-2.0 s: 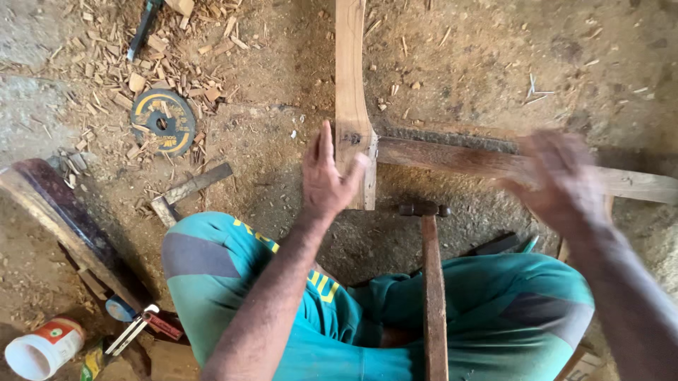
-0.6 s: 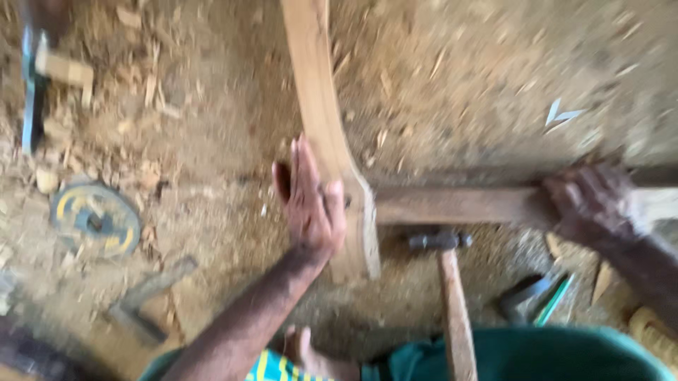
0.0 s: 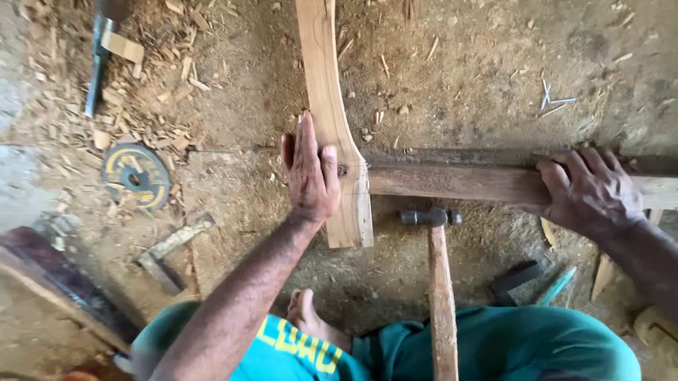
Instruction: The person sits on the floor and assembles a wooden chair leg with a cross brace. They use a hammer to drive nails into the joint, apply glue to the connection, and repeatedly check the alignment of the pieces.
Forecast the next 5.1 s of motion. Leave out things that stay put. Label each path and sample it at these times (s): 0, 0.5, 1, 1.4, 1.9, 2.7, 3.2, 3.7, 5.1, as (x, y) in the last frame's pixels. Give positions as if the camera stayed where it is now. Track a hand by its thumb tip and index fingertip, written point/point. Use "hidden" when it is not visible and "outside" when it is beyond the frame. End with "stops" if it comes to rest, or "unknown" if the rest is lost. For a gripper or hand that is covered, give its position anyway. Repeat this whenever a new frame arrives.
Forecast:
curved wooden chair leg with attached cross brace: (355, 175) (362, 181) (365, 184) (364, 176) (348, 185) (357, 176) (360, 174) (357, 177) (359, 170)
left hand: (329, 150)/(305, 116) (337, 157)/(314, 127) (339, 156)/(316, 121) (337, 154)/(315, 122) (329, 157)/(306, 123) (321, 168)/(309, 137) (330, 152)/(311, 120) (328, 152)/(310, 121) (335, 146)/(322, 118)
right hand: (535, 204)/(545, 166) (528, 214)/(538, 182) (555, 224)/(579, 186) (543, 208)/(549, 178) (585, 273)/outside (511, 218)/(530, 170) (505, 209)/(527, 168) (502, 211)/(519, 170) (493, 217)/(513, 179)

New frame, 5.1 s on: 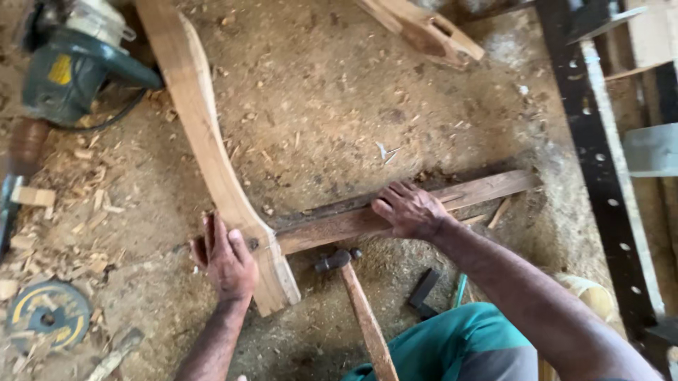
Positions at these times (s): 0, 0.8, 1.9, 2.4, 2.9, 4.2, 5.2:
curved wooden chair leg with attached cross brace: (263, 243) (265, 247) (268, 252) (269, 255) (270, 255) (264, 264) (266, 264)
wooden-handled ball-peen hammer: (366, 320) (366, 320) (366, 320) (373, 335) (294, 207) (221, 242) (221, 242)
left hand: (235, 231)/(217, 213) (235, 234)/(215, 216) (235, 241)/(217, 222) (236, 244)/(220, 224) (237, 243)/(217, 223) (264, 328)/(219, 255) (263, 328)/(217, 253)
right hand: (380, 238)/(379, 205) (381, 240)/(378, 206) (385, 241)/(383, 208) outside/(377, 338) (298, 138)/(299, 150) (380, 243)/(370, 209) (379, 240)/(370, 205)

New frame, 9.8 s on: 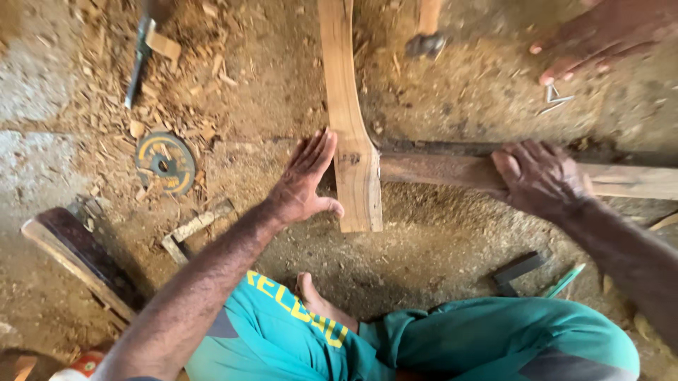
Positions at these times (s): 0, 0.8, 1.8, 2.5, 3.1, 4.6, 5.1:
curved wooden chair leg with attached cross brace: (366, 164) (371, 159) (369, 176) (341, 259) (295, 327) (281, 249) (267, 310)
left hand: (342, 220)/(331, 136) (385, 107)/(334, 68) (374, 130)/(323, 103) (336, 173)/(324, 169) (267, 207)/(253, 151) (226, 227)/(213, 198) (192, 277)/(163, 229)
right hand: (492, 193)/(499, 151) (549, 197)/(567, 163) (553, 214)/(562, 189) outside outside unknown

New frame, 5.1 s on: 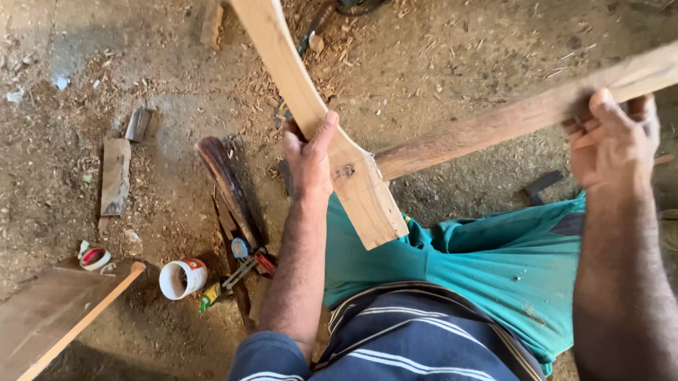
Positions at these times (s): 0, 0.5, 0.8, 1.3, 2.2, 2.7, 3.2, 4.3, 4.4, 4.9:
curved wooden chair leg with attached cross brace: (358, 169) (367, 178) (367, 187) (369, 199) (350, 202) (341, 202) (227, 351) (244, 334) (242, 339) outside
left hand: (329, 117)/(309, 112) (321, 116)/(324, 120) (325, 127)/(326, 129) (329, 152)/(324, 140) (294, 157)/(287, 142) (253, 181)/(259, 160) (202, 299)/(207, 292) (225, 352)/(248, 331) (226, 352)/(249, 331) outside/(225, 380)
right hand: (596, 100)/(615, 92) (580, 143)/(593, 139) (575, 163)/(586, 164) (588, 187)/(599, 179) (590, 176)/(602, 158) (423, 126)/(405, 131) (329, 282)/(306, 221) outside outside outside

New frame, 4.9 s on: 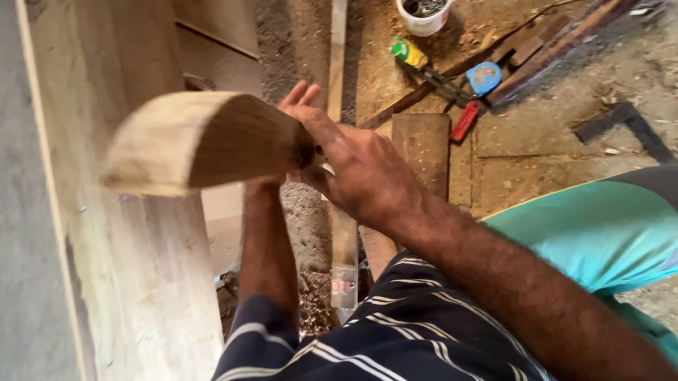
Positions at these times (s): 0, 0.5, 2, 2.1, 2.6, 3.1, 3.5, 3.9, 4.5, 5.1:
curved wooden chair leg with attached cross brace: (275, 143) (274, 112) hidden hidden hidden hidden hidden hidden hidden hidden
left hand: (267, 122)/(298, 90) (269, 129)/(256, 109) (456, 124)/(451, 107) (497, 107)/(491, 86) outside outside outside outside outside outside
right hand: (295, 175)/(294, 109) (314, 173)/(297, 118) outside outside outside outside outside outside outside outside

